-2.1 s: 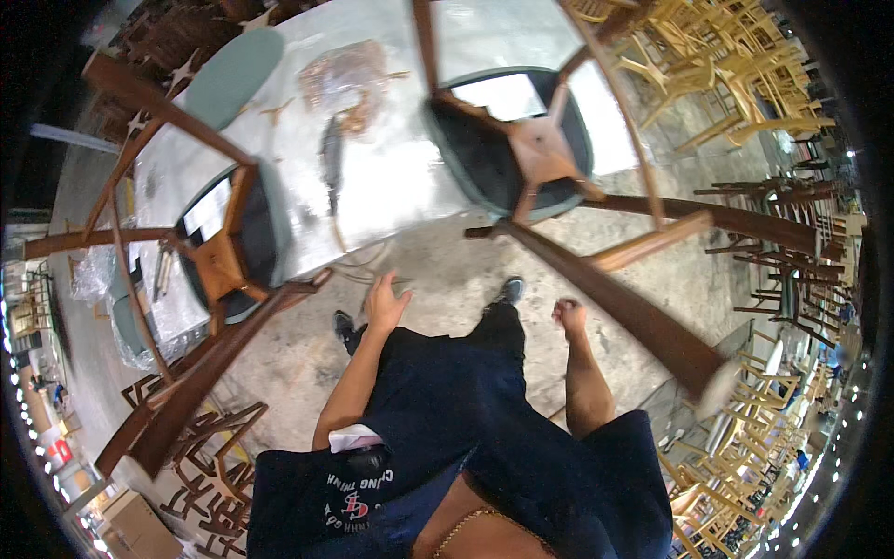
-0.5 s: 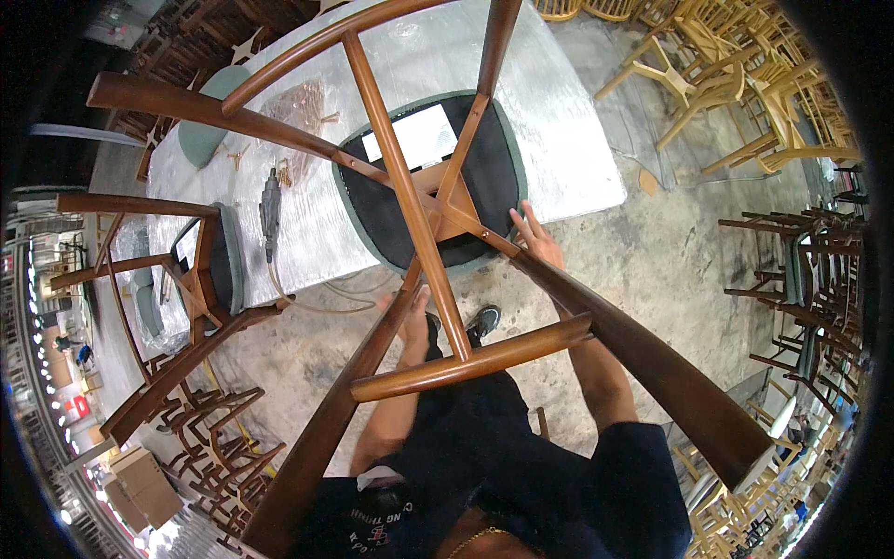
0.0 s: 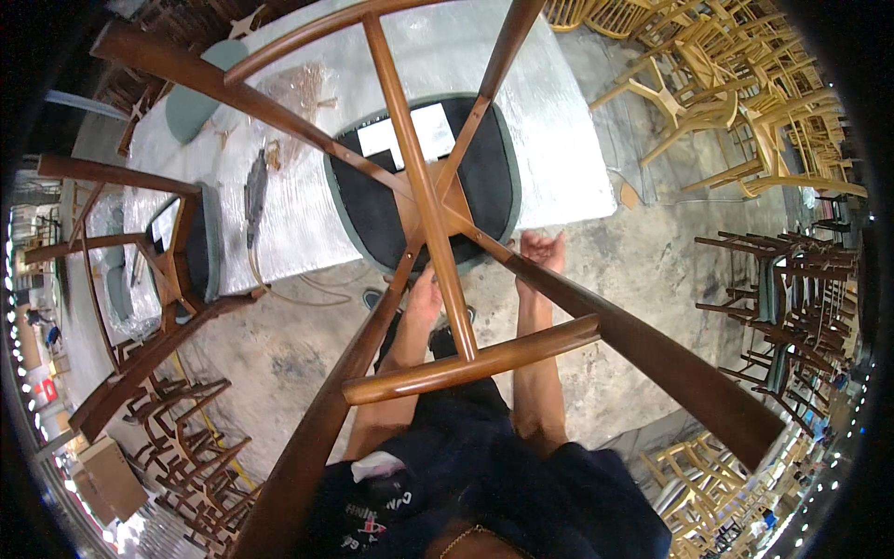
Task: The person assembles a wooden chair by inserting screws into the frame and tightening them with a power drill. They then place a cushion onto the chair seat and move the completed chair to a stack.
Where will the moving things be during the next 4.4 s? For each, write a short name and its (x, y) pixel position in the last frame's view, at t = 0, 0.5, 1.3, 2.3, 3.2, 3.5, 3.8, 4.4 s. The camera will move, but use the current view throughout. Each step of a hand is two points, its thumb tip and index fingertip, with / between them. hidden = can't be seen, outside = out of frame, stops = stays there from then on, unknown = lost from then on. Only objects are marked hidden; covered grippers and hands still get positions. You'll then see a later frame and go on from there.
dark power drill with air hose: (256, 191) (256, 191) (256, 191) (256, 191) (256, 191) (246, 215) (232, 228) (221, 269)
brown wooden chair with green seat cushion: (430, 203) (411, 210) (399, 216) (416, 198) (246, 106) stops
left hand: (432, 259)/(441, 256) (423, 262)/(437, 265) (461, 255)/(459, 272) (435, 255)/(439, 247) (284, 323)/(282, 325) (240, 257)/(241, 269) (218, 258)/(233, 277) (187, 294)/(168, 277)
right hand: (559, 236)/(540, 241) (545, 232)/(522, 239) (532, 276)/(524, 265) (569, 258)/(546, 253) (498, 378)/(492, 387) (455, 376)/(452, 376) (286, 283)/(292, 271) (194, 290)/(190, 267)

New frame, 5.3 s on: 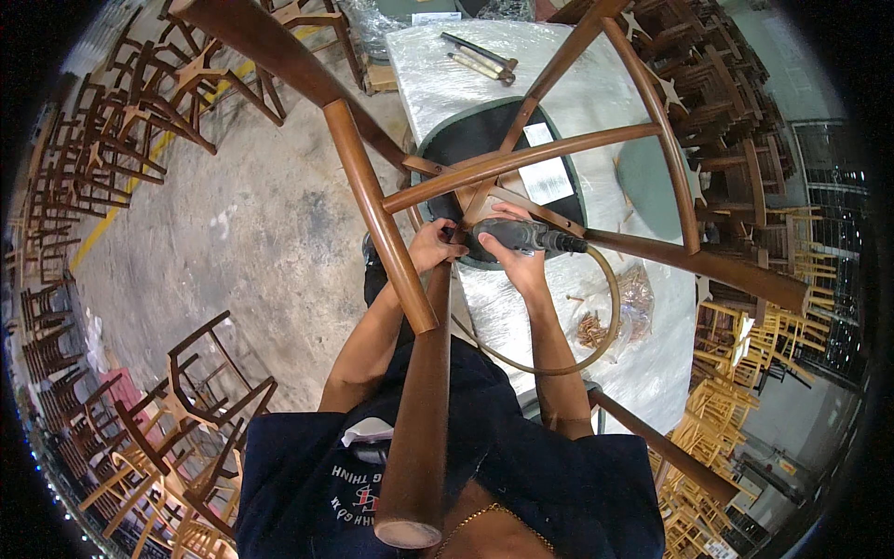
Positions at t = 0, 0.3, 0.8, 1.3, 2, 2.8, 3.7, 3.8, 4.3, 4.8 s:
dark power drill with air hose: (517, 236) (477, 234) (463, 232) (453, 224) (465, 230) (471, 228) (496, 233) (556, 225) (598, 275) (597, 263)
left hand: (468, 251)/(455, 227) (464, 250)/(457, 232) (461, 244)/(457, 232) (459, 230)/(458, 215) (477, 247)/(469, 209) (474, 238)/(468, 214) (480, 243)/(473, 213) (476, 245)/(465, 217) stops
right hand: (482, 235)/(496, 206) (460, 243)/(460, 212) (450, 249)/(446, 203) (443, 238)/(449, 195) (452, 241)/(452, 213) (452, 235)/(456, 208) (486, 238)/(494, 210) (530, 219)/(547, 202) (573, 262)/(587, 255) (574, 251)/(592, 240)

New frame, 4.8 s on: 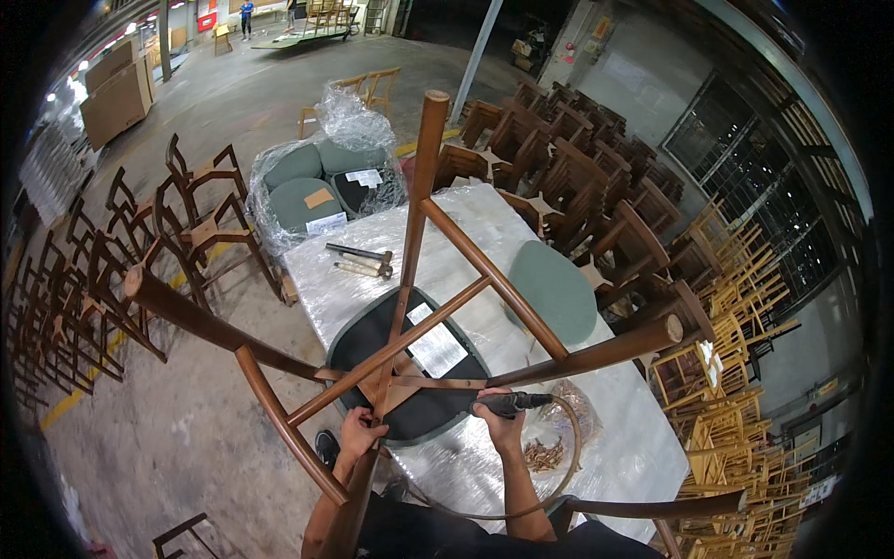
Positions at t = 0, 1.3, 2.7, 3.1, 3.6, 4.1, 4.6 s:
dark power drill with air hose: (506, 404) (502, 370) (380, 364) (358, 318) (339, 334) (328, 360) (330, 362)
left hand: (394, 424)/(374, 410) (389, 427)/(372, 414) (393, 425)/(369, 390) (391, 429)/(371, 392) stops
right hand: (474, 405)/(487, 389) (473, 374)/(485, 356) (374, 364)/(371, 362) (339, 338)/(344, 322) (325, 360)/(326, 346) (327, 381)/(319, 363) (324, 374)/(316, 345)

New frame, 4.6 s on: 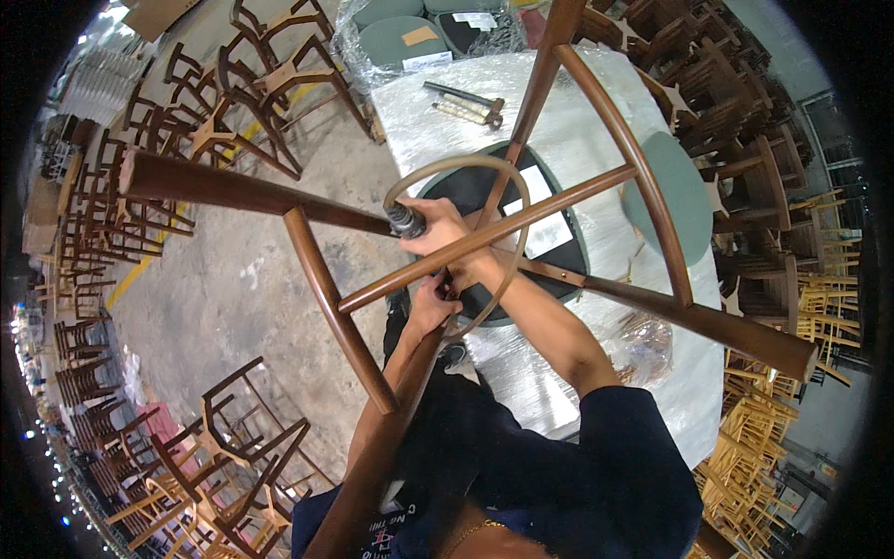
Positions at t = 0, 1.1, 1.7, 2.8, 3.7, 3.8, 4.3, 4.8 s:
dark power drill with air hose: (408, 222) (536, 113) (532, 116) (517, 120) (532, 124) (535, 118) stops
left hand: (462, 303)/(448, 262) (466, 302)/(453, 289) (466, 304)/(454, 284) (466, 308)/(450, 270) (466, 312)/(448, 271) (466, 308)/(448, 268) (464, 302)/(453, 277) (465, 305)/(449, 269)
right hand: (398, 237)/(393, 200) (509, 130)/(517, 107) (505, 135)/(509, 118) (497, 139)/(502, 117) (504, 143)/(508, 121) (505, 137)/(508, 118) stops

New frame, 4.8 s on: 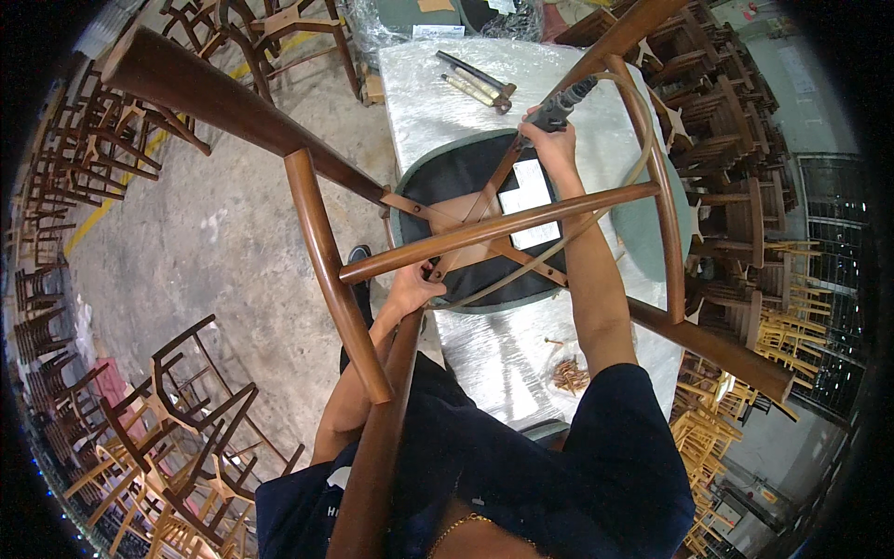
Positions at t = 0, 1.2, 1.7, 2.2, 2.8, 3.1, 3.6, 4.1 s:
dark power drill with air hose: (552, 112) (561, 107) (554, 160) (508, 361) (476, 463) (480, 475) (519, 486) (509, 435)
left hand: (447, 287)/(434, 247) (445, 287)/(435, 265) (443, 287)/(436, 263) (457, 286)/(449, 273) (469, 425)/(469, 415) (506, 446)/(513, 439) (557, 463)/(572, 465) (559, 462)/(569, 464)
right hand: (523, 122)/(529, 111) (526, 120)/(536, 97) (528, 194)/(530, 184) (486, 380)/(506, 367) (454, 464)/(475, 459) (457, 477)/(482, 474) (515, 478)/(535, 487) (511, 427)/(522, 435)

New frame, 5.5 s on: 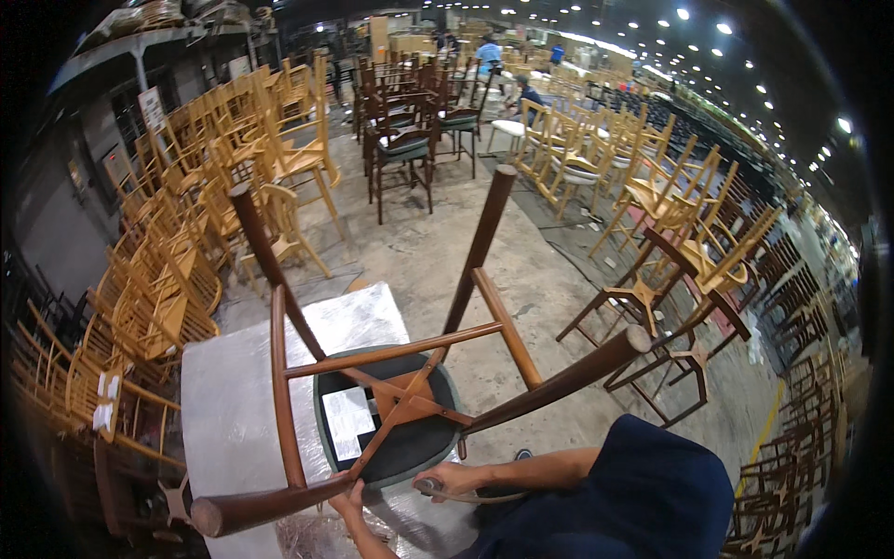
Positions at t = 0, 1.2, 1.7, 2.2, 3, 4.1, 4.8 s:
dark power drill with air hose: (429, 486) (396, 420) (357, 452) (354, 461) (441, 524) hidden (434, 537)
left hand: (364, 474)/(347, 465) (365, 475)/(352, 469) (363, 474)/(352, 470) (365, 474)/(353, 468) (355, 491)/(336, 487) (484, 403)/(448, 428) (474, 411)/(444, 434)
right hand: (434, 503)/(413, 483) (375, 446)/(370, 423) (357, 470)/(339, 453) (357, 477)/(333, 452) (434, 525)/(405, 529) (467, 358)/(442, 350) (445, 353)/(400, 350)

